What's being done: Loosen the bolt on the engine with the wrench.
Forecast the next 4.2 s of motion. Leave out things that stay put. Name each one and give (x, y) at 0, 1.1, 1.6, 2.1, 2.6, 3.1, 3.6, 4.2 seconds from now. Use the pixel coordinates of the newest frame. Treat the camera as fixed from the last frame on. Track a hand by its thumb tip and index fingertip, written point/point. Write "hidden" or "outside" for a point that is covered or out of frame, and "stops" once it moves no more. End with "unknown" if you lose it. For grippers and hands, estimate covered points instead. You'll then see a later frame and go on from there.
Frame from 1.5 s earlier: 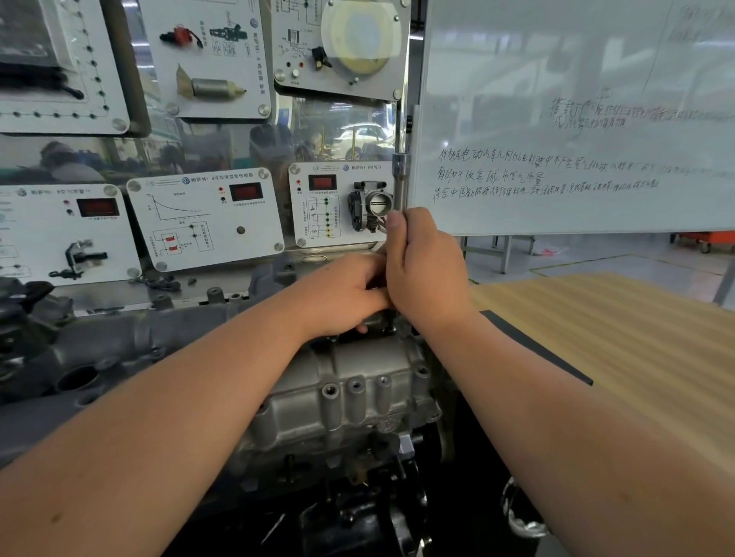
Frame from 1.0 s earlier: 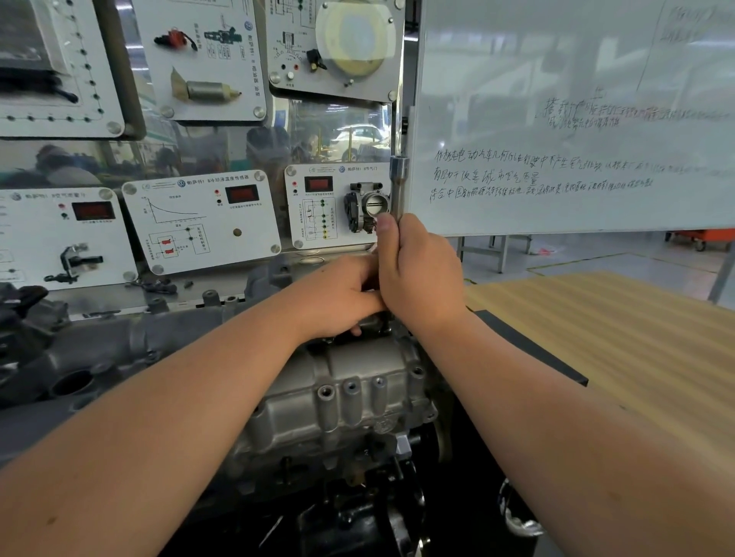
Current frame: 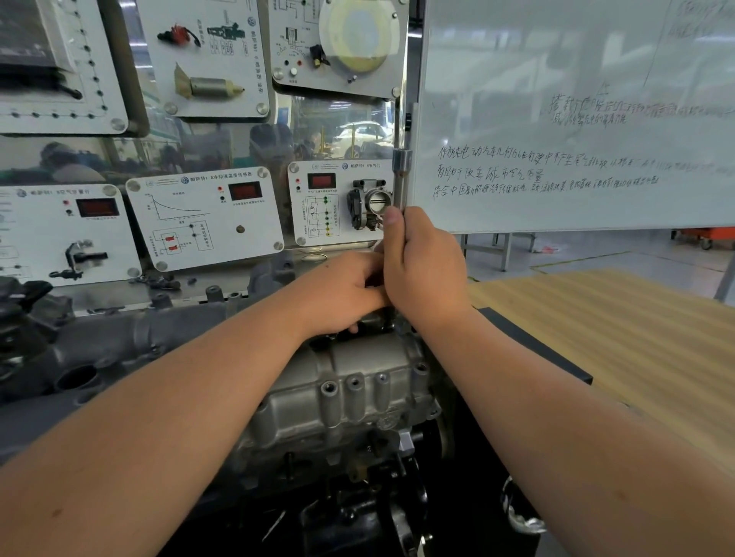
right hand: (386, 208)/(392, 239) (373, 211)/(384, 213) (370, 211)/(389, 211) (369, 213)/(389, 208) (371, 213)/(385, 223) (376, 212)/(386, 227) (378, 211)/(387, 221) (385, 211)/(394, 238)

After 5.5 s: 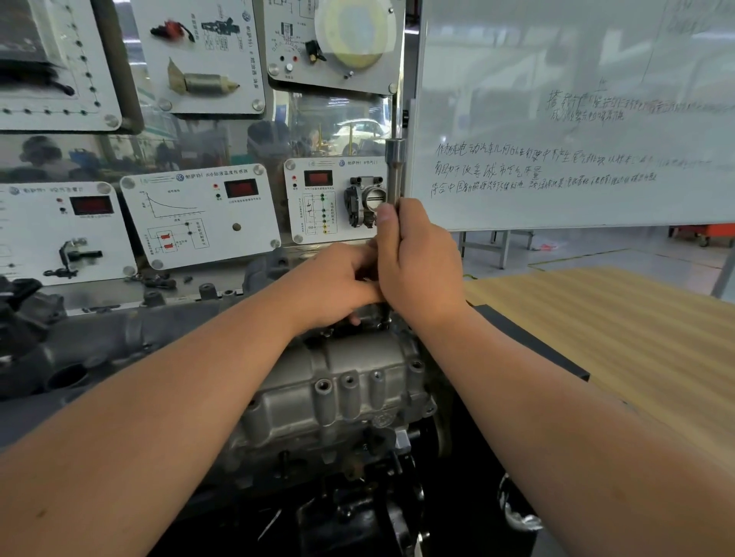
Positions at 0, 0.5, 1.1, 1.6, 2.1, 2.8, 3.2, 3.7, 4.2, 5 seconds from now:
right hand: (381, 207)/(388, 228) (383, 205)/(392, 231) (373, 207)/(379, 222) (365, 209)/(378, 210) (368, 210)/(379, 209) (380, 207)/(381, 224) (379, 208)/(381, 225) (373, 207)/(381, 218) (369, 205)/(385, 199) (366, 206)/(383, 202)

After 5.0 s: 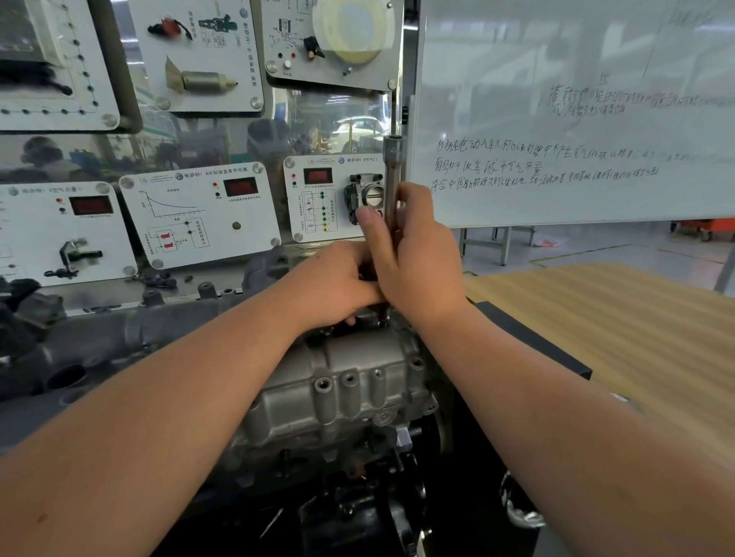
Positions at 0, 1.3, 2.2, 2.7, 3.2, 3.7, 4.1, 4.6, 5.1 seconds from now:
left hand: (391, 286)/(402, 275) (397, 286)/(415, 267) (392, 287)/(401, 275) (389, 287)/(407, 283) (380, 288)/(402, 290) (383, 288)/(398, 283) (386, 290)/(412, 283) (390, 290)/(410, 284) (388, 288)/(408, 279)
right hand: (365, 203)/(382, 199) (367, 206)/(381, 209) (369, 206)/(383, 195) (375, 205)/(379, 219) (376, 203)/(383, 228) (382, 206)/(380, 212) (378, 203)/(381, 226) (367, 206)/(376, 206) (364, 210)/(373, 213)

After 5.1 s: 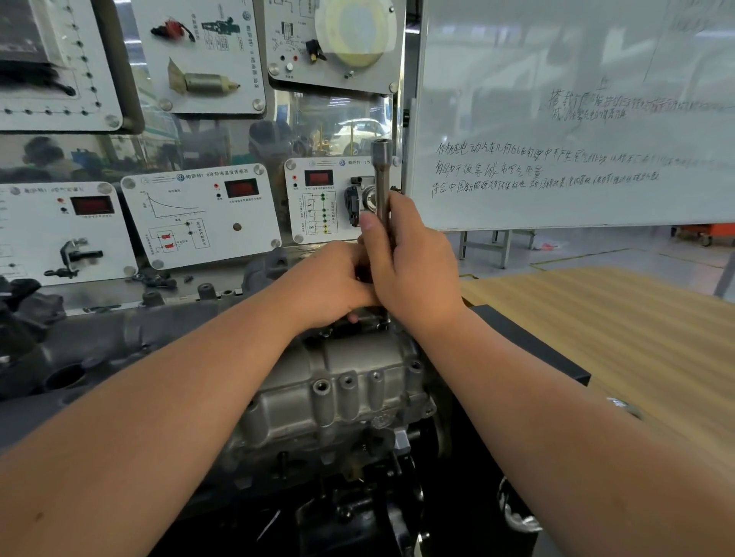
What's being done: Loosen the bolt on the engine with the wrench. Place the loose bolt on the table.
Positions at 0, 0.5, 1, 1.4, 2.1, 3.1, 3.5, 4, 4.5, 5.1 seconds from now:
chrome socket extension wrench: (382, 209) (390, 205) (386, 213) (381, 210) (384, 214) (383, 209) (385, 211) (381, 208) (378, 206) (307, 191)
left hand: (388, 291)/(407, 282) (380, 296)/(408, 290) (386, 297)/(407, 289) (379, 296)/(393, 294) (383, 292)/(400, 295) (387, 293)/(397, 285) (394, 288)/(415, 274) (384, 291)/(394, 284) (379, 290)/(409, 289) (347, 218)/(349, 231)
right hand: (363, 213)/(373, 216) (376, 210)/(377, 225) (360, 214)/(376, 199) (363, 214)/(373, 210) (362, 213)/(375, 205) (369, 211)/(378, 224) (363, 212)/(377, 201) (368, 212)/(376, 223) (372, 214)/(374, 232) (377, 299)/(395, 303)

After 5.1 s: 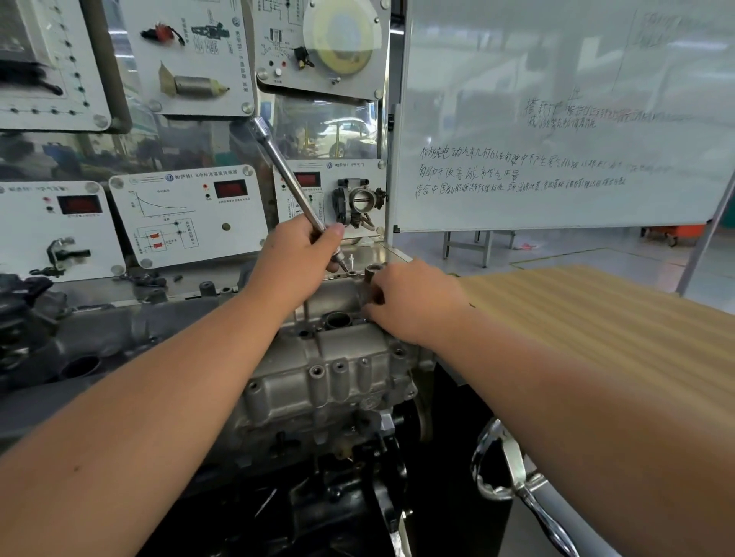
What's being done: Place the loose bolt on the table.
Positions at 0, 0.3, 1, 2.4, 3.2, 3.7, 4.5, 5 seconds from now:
chrome socket extension wrench: (301, 198) (306, 202) (395, 195) outside outside outside outside outside
left hand: (338, 221)/(339, 234) (343, 229)/(343, 243) (430, 230)/(424, 247) outside outside outside outside outside
right hand: (365, 295)/(381, 299) (371, 303)/(372, 310) (540, 306)/(544, 311) outside outside outside outside outside

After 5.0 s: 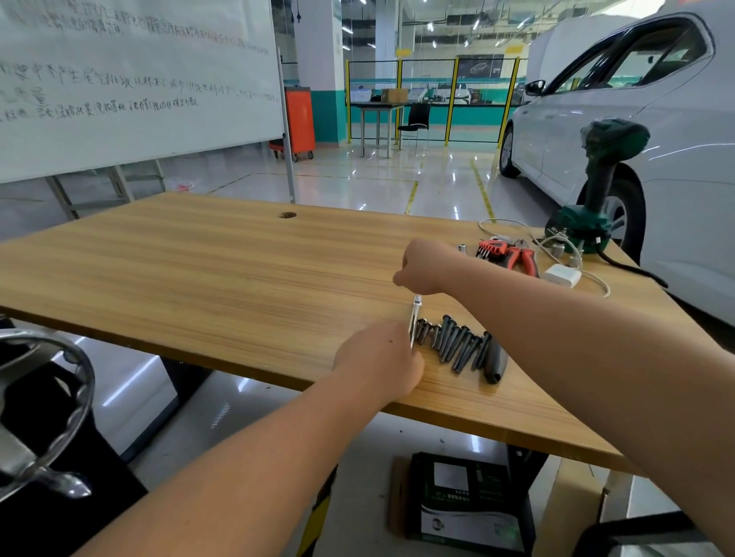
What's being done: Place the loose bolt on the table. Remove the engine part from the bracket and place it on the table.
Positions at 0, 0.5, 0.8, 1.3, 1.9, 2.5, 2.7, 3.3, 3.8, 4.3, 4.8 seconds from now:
chrome socket extension wrench: (411, 333) (404, 333) (405, 343) hidden hidden hidden hidden hidden hidden (402, 348) (402, 348)
gray aluminum camshaft housing: hidden hidden hidden hidden hidden hidden hidden hidden hidden outside (238, 306)
left hand: (407, 348)/(402, 361) (415, 334)/(403, 336) (388, 326)/(371, 340) outside unknown
right hand: (404, 275)/(414, 281) (417, 286)/(420, 290) (365, 274)/(369, 275) outside unknown

